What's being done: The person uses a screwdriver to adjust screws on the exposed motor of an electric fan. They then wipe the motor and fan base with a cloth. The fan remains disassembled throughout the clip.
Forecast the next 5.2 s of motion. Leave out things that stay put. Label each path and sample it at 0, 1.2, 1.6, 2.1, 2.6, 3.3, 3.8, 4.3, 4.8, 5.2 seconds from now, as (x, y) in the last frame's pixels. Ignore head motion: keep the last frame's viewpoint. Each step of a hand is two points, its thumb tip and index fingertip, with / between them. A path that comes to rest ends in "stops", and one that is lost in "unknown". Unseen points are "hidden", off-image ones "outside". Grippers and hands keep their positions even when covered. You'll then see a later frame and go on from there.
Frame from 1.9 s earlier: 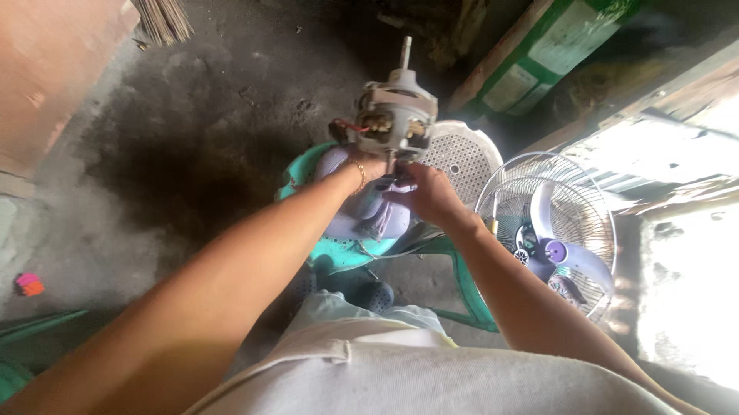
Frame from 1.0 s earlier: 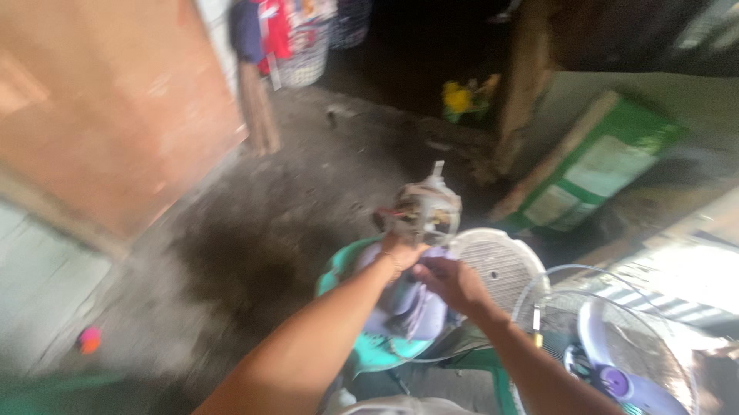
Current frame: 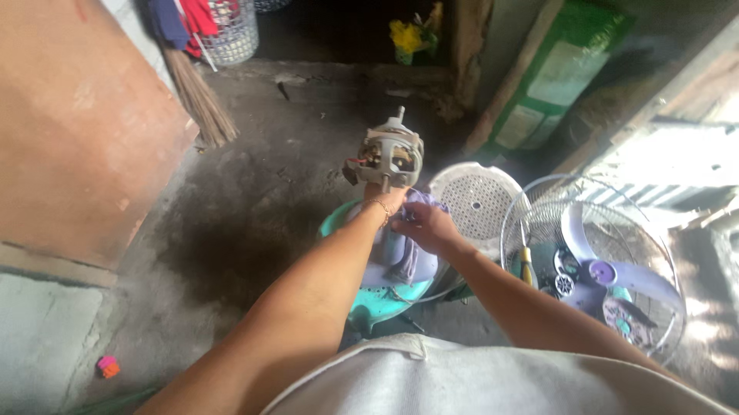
electric fan with exposed grey motor: (389, 156) (375, 142) (375, 145) (368, 148) (366, 146) (365, 165) (364, 163) (361, 191) (357, 182) (368, 176)
right hand: (395, 227)/(404, 210) (396, 227)/(397, 210) (398, 226)/(403, 212) (397, 224)/(405, 213) (396, 225)/(407, 215) (399, 225)/(410, 217) (403, 225)/(413, 211) (411, 224)/(408, 215) (418, 228)/(418, 224) (420, 222)/(423, 216)

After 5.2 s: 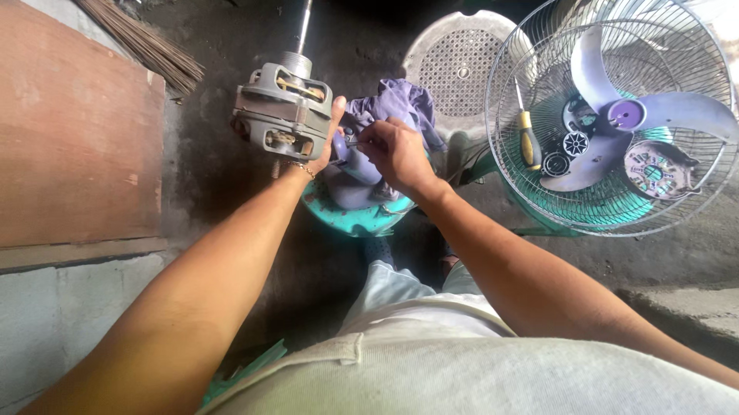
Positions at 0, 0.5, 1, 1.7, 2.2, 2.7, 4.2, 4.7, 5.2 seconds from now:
electric fan with exposed grey motor: (284, 112) (288, 123) (281, 123) (282, 119) (281, 120) (284, 120) (305, 120) (310, 103) (313, 121)
left hand: (343, 98)/(335, 113) (341, 98)/(328, 111) (339, 97)/(328, 110) (338, 95)/(327, 112) (334, 93)/(323, 108) (338, 92)/(325, 112) (341, 95)/(325, 94) (338, 91)/(325, 83) (379, 164)/(354, 129)
right hand: (361, 149)/(364, 141) (353, 139)/(354, 137) (346, 131)/(354, 146) (347, 120)/(360, 147) (347, 125)/(355, 133) (349, 128)/(351, 130) (364, 139)/(369, 138) (363, 137)/(379, 139) (371, 134)/(364, 112)

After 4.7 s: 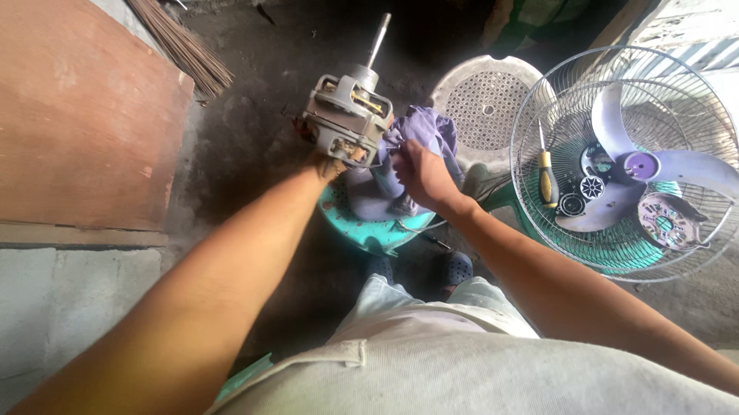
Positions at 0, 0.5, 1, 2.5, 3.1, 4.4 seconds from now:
electric fan with exposed grey motor: (348, 119) (350, 135) (349, 128) (337, 125) (327, 123) (335, 123)
left hand: (377, 111)/(364, 103) (406, 182)/(386, 147) (393, 163)/(377, 155) (385, 164)/(365, 139) (390, 189)/(368, 141) (359, 140)/(341, 72)
right hand: (394, 155)/(408, 159) (399, 154)/(395, 133) (404, 149)/(405, 150) (384, 143)/(391, 149) (381, 157)/(381, 146) (526, 192)/(547, 182)

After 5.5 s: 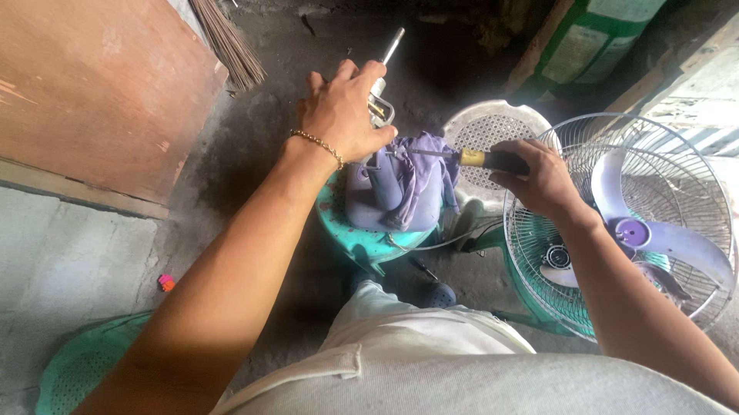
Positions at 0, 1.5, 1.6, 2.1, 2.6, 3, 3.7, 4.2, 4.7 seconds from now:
electric fan with exposed grey motor: (369, 113) (371, 107) (371, 107) (370, 107) (372, 103) (373, 98) stops
yellow and black screwdriver: (479, 159) (471, 143) (472, 145) (470, 151) (473, 147) (472, 151) (474, 153) (471, 146) (469, 143)
left hand: (386, 136)/(379, 73) (390, 133)/(378, 69) (390, 132)/(378, 69) (389, 129)/(376, 67) (391, 115)/(369, 55) (395, 102)/(371, 48) (399, 97)/(369, 44) stops
right hand: (490, 178)/(491, 151) (510, 146)/(503, 137) (509, 142)/(501, 141) (500, 155)/(501, 141) (505, 146)/(500, 149) (496, 149)/(496, 158) (502, 153)/(495, 155) (507, 135)/(502, 147) (507, 148)/(507, 146)

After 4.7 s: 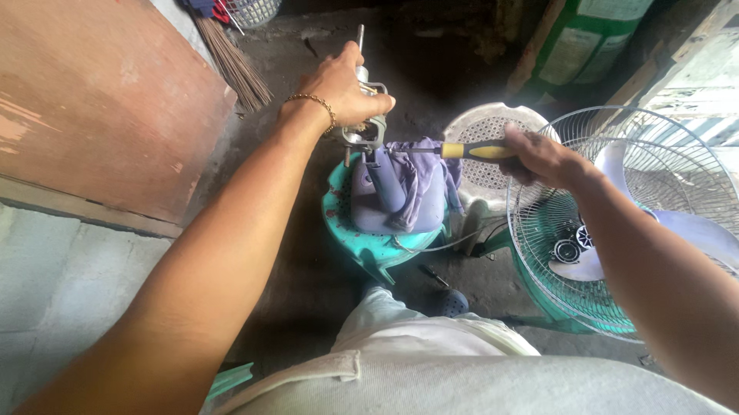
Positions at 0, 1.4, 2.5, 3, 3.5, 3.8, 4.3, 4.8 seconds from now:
left hand: (385, 107)/(356, 60) (384, 106)/(354, 60) (385, 109)/(358, 54) (390, 108)/(375, 75) (384, 106)/(371, 82) stops
right hand: (498, 152)/(500, 151) (495, 140)/(498, 141) (488, 166)/(486, 146) (491, 151)/(486, 150) (491, 146)/(481, 141) (496, 152)/(489, 147) (492, 153)/(487, 144) (493, 146)/(491, 143)

